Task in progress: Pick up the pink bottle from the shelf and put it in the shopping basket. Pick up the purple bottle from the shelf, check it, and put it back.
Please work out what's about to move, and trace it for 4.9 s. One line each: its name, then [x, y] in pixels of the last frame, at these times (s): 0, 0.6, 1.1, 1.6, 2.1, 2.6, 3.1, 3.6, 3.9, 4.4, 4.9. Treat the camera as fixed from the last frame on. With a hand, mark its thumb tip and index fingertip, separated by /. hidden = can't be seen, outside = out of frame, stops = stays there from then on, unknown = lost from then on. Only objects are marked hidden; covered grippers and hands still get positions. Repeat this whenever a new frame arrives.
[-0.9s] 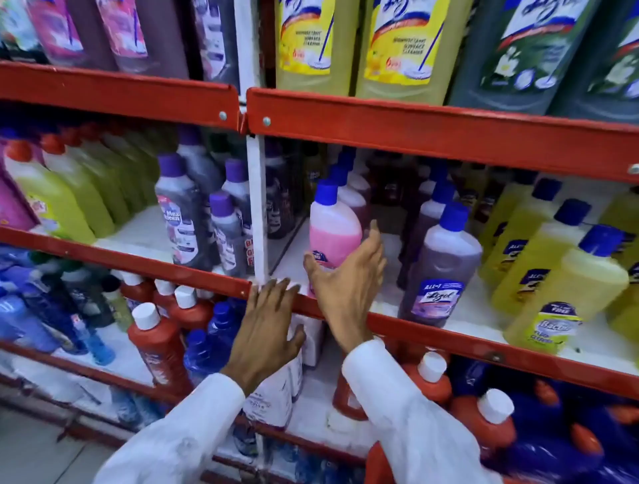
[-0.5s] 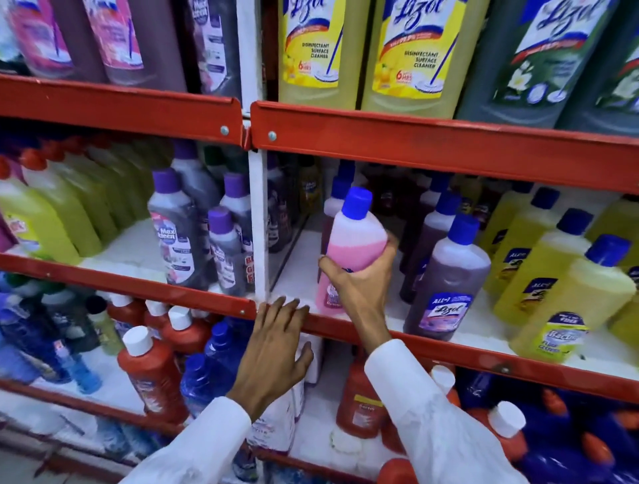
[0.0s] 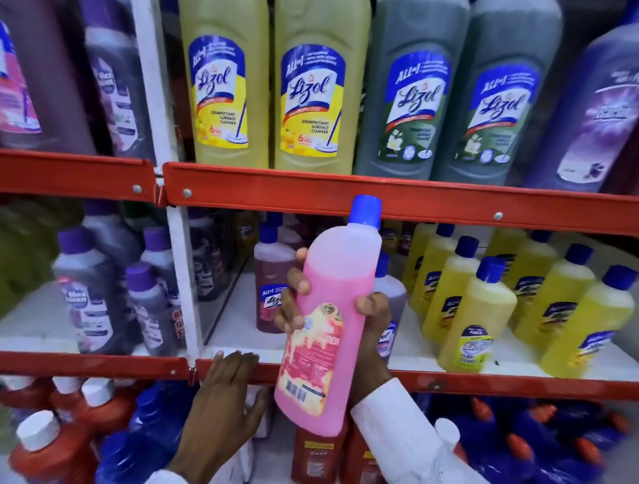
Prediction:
pink cleaner bottle with blue cap: [327, 319] [347, 332] outside outside outside stops
purple Lizol bottle: [389, 304] [389, 304] [389, 304] [389, 304] [389, 304] [376, 306] [447, 310] [516, 343] [457, 297] [413, 295] [372, 300]
left hand: [267, 392]/[259, 359] [313, 430]/[296, 352] outside outside outside/[400, 482] [343, 396]/[335, 364] [343, 397]/[337, 372] [344, 402]/[340, 372] [345, 399]/[338, 366] stops
right hand: [328, 289]/[284, 257] [307, 343]/[358, 282] outside/[428, 465] outside [437, 478]/[428, 467] [346, 325]/[397, 298] [466, 340]/[421, 280] [558, 366]/[475, 296] [428, 314]/[476, 265] [381, 297]/[439, 271] [344, 303]/[394, 281]

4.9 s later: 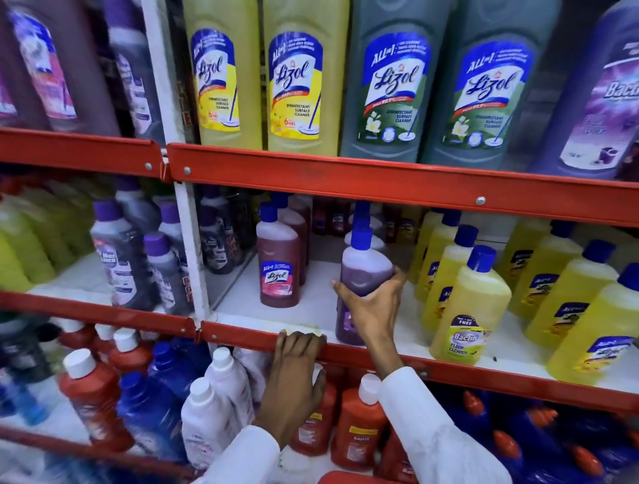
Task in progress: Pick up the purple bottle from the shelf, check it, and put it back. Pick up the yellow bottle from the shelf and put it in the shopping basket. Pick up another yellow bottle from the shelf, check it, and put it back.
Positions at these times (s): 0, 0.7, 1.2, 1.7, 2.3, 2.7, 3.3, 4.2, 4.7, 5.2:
yellow Bactin floor cleaner bottle: [471, 309] [471, 309] [491, 307] [626, 357] [595, 325] [548, 392] outside outside hidden hidden
yellow Lizol bottle: [599, 329] [599, 329] [599, 329] [599, 329] [599, 329] [599, 329] [599, 329] [599, 329] [597, 320] outside
left hand: [324, 372]/[328, 341] [390, 381]/[392, 349] [410, 389]/[413, 355] [407, 392]/[414, 355] [411, 390]/[417, 354] [539, 477]/[505, 406] outside [536, 427]/[544, 407] [501, 404]/[495, 358] [499, 414]/[489, 364]
right hand: [331, 282]/[386, 266] [450, 340]/[484, 332] [458, 311]/[508, 288] outside/[537, 269] [509, 305]/[594, 285] [515, 384]/[547, 353] outside [599, 417]/[607, 406] [572, 331]/outside outside

